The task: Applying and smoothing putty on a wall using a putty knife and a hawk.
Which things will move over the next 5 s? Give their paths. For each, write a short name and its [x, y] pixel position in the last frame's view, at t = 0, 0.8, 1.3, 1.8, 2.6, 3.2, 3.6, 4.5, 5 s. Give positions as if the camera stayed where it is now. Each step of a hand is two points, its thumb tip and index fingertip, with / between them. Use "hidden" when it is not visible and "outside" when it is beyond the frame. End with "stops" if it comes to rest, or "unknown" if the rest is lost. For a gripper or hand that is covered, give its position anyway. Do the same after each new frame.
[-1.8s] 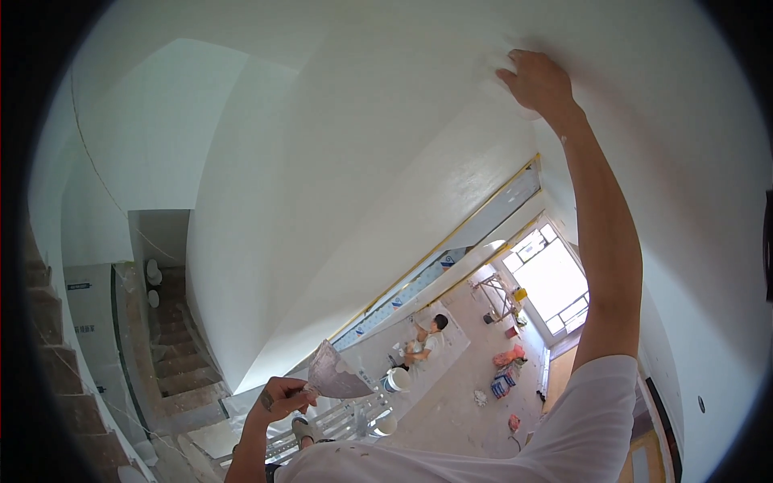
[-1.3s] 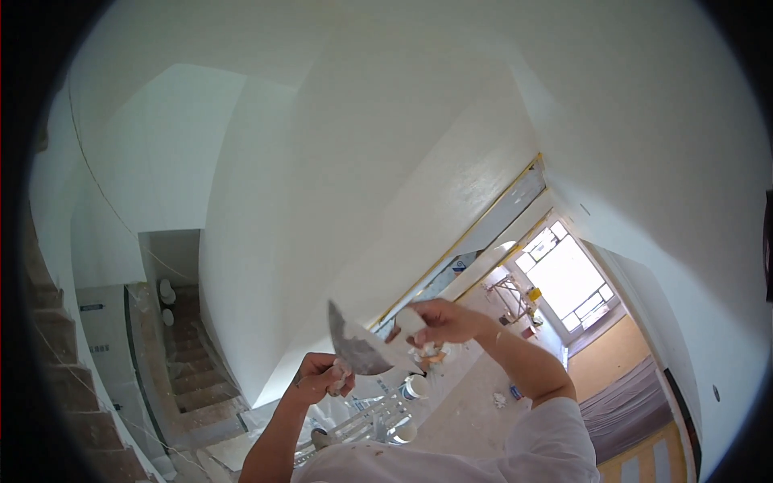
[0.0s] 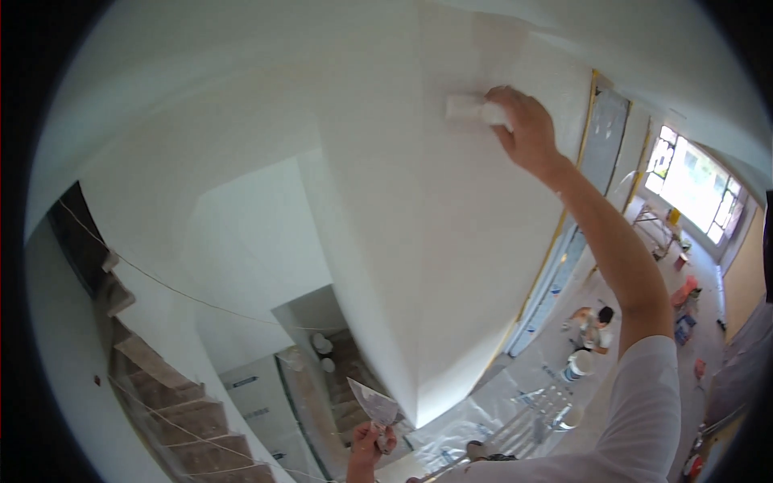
metal putty knife: [379, 412] [357, 421] [343, 405] [356, 419] [330, 440] [319, 447] [341, 437] [394, 418] [385, 417]
translucent white plastic trowel: [486, 112] [443, 159] [484, 189] [478, 181] [451, 303] [431, 288] [479, 202] [526, 227] [531, 169]
left hand: [373, 427]/[384, 430] [354, 436]/[366, 440] [338, 420]/[351, 423] [352, 433]/[364, 434] [326, 452]/[337, 456] [316, 458]/[326, 462] [339, 451]/[347, 455] [392, 430]/[398, 436] [386, 430]/[391, 437]
right hand: [492, 115]/[492, 95] [466, 147]/[478, 131] [478, 199]/[491, 183] [464, 201]/[478, 198] [440, 303]/[444, 304] [432, 301]/[436, 300] [470, 218]/[475, 220] [527, 224]/[526, 231] [527, 176]/[536, 177]

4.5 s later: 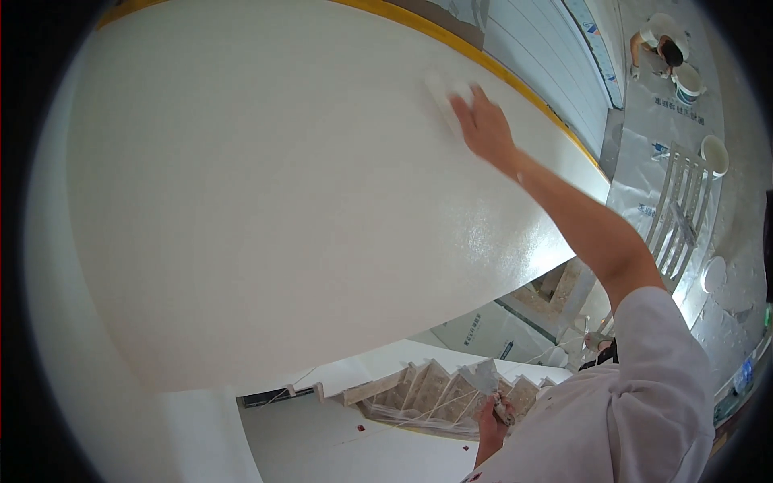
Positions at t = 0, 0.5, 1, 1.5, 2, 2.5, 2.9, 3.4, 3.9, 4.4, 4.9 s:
metal putty knife: [488, 384] [481, 386] [483, 385] [487, 372] [483, 368] [485, 367] [490, 366] [487, 374] [482, 377] [492, 372] [489, 378]
translucent white plastic trowel: [454, 103] [348, 60] [260, 56] [164, 64] [113, 51] [96, 161] [79, 162] [121, 240] [114, 261] [136, 329] [172, 324]
left hand: [488, 398]/[498, 397] [483, 400]/[493, 399] [482, 395]/[493, 393] [487, 385]/[494, 383] [487, 379]/[497, 390] [489, 376]/[498, 382] [491, 376]/[499, 379] [495, 385]/[504, 389] [490, 387]/[499, 388] [496, 383]/[502, 381] [502, 397]/[505, 394]
right hand: [446, 107]/[463, 99] [355, 78]/[370, 54] [272, 78]/[291, 52] [178, 85]/[194, 52] [118, 69]/[132, 35] [112, 167]/[114, 138] [88, 151]/[70, 156] [116, 212]/[100, 217] [118, 257]/[104, 260] [136, 313]/[124, 313] [159, 309]/[149, 303]

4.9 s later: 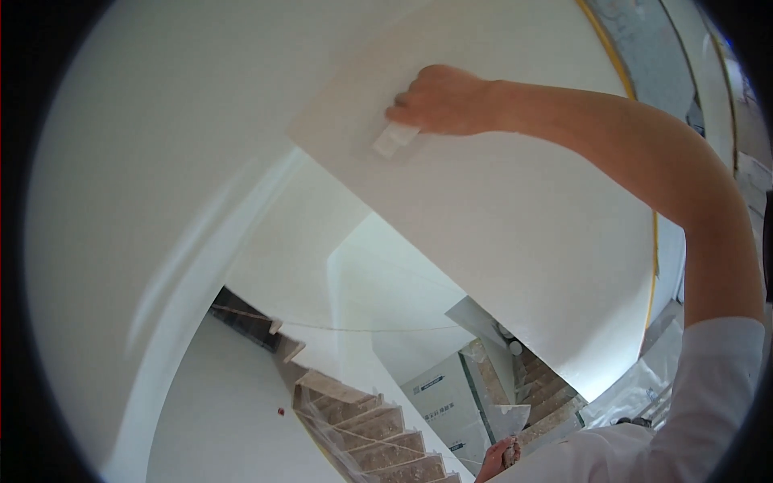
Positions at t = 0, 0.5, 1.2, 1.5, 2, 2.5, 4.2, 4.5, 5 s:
metal putty knife: [511, 425] [509, 437] [543, 417] [548, 423] [542, 425] [542, 435] [531, 431] [542, 421] [572, 407]
translucent white plastic trowel: [402, 130] [543, 84] [520, 106] [603, 94] [610, 117] [597, 188] [617, 175] [590, 230] [607, 115]
left hand: [511, 449]/[513, 448] [503, 453]/[507, 459] [543, 430]/[550, 430] [546, 438]/[552, 438] [544, 438]/[552, 438] [542, 447]/[549, 447] [532, 446]/[538, 450] [543, 437]/[548, 440] [573, 422]/[577, 425]
right hand: [415, 109]/[409, 96] [534, 91]/[552, 85] [533, 124]/[535, 114] [598, 96]/[600, 98] [603, 132]/[607, 132] [600, 207]/[603, 194] [612, 178]/[610, 179] [598, 231]/[602, 217] [615, 119]/[620, 116]

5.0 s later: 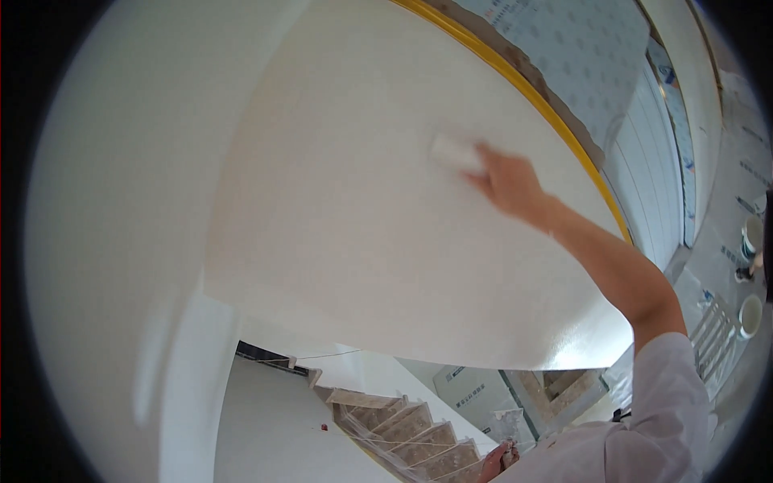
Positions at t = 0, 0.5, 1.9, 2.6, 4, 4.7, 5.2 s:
metal putty knife: [507, 431] [513, 421] [516, 413] [508, 423] [490, 431] stops
translucent white plastic trowel: [465, 157] [373, 20] [315, 60] [257, 164] [431, 112] [297, 207] [273, 233]
left hand: [506, 446]/[513, 447] [507, 439]/[511, 435] [513, 430]/[519, 425] [509, 437]/[513, 433] [490, 443]/[500, 442] stops
right hand: [475, 160]/[490, 145] [374, 31]/[406, 23] [315, 56]/[300, 37] [272, 146]/[251, 140] [427, 119]/[454, 119] [295, 226]/[312, 218] [274, 252]/[290, 236]

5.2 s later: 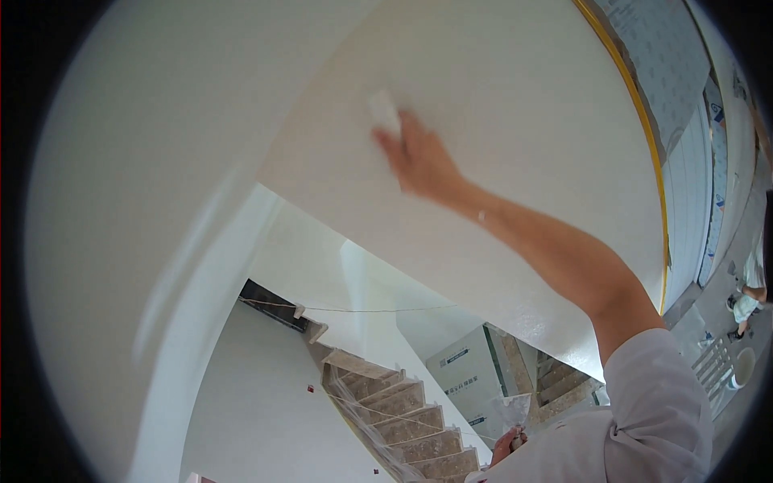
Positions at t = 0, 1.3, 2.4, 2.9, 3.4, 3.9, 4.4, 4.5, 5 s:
metal putty knife: [515, 415] [503, 430] [539, 398] [525, 412] [531, 409] [538, 407] [544, 404] [548, 402] [551, 403]
translucent white plastic trowel: [389, 118] [538, 158] [538, 222] [543, 254] [563, 208] [608, 200] [614, 168] [615, 188] [613, 136]
left hand: [513, 430]/[522, 430] [511, 425]/[519, 426] [529, 416]/[536, 419] [522, 427]/[528, 431] unknown
right hand: [387, 135]/[402, 130] [537, 163]/[539, 164] [537, 238]/[543, 222] [550, 263]/[556, 252] [567, 226]/[572, 219] [611, 212]/[616, 206] [613, 183]/[622, 177] [617, 193]/[626, 185] [604, 133]/[617, 130]

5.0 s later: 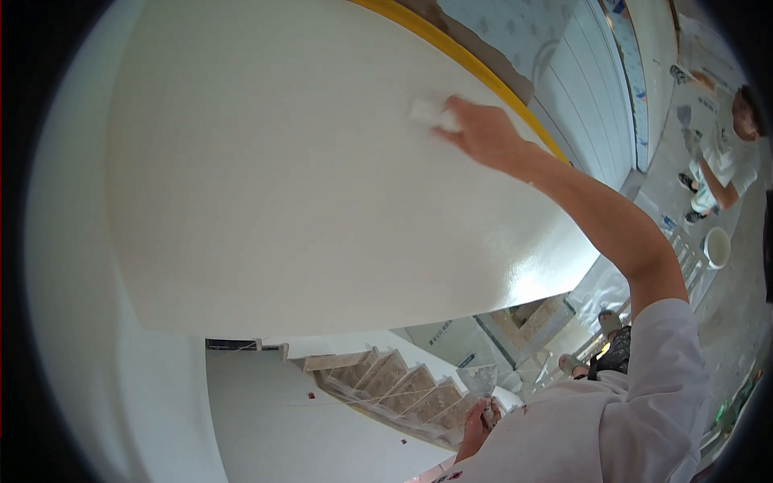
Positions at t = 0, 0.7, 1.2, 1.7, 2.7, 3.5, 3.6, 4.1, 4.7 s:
metal putty knife: [483, 388] [485, 387] [481, 396] [433, 315] [433, 342] [458, 353] [456, 347] [436, 316] [442, 338]
translucent white plastic trowel: [441, 117] [277, 116] [353, 63] [495, 283] [470, 228] [412, 81] [432, 88] [479, 270] [392, 71]
left hand: [480, 401]/[490, 402] [485, 401]/[494, 402] [484, 408]/[492, 407] [441, 337]/[438, 337] [441, 353]/[433, 355] [470, 369]/[464, 372] [466, 364]/[463, 367] [433, 335]/[452, 333] [439, 355]/[455, 352]
right hand: [423, 122]/[447, 104] [289, 139]/[308, 111] [353, 89]/[380, 79] [497, 264]/[490, 274] [460, 218]/[465, 223] [415, 92]/[436, 80] [431, 95]/[451, 84] [474, 274]/[481, 262] [392, 82]/[419, 80]

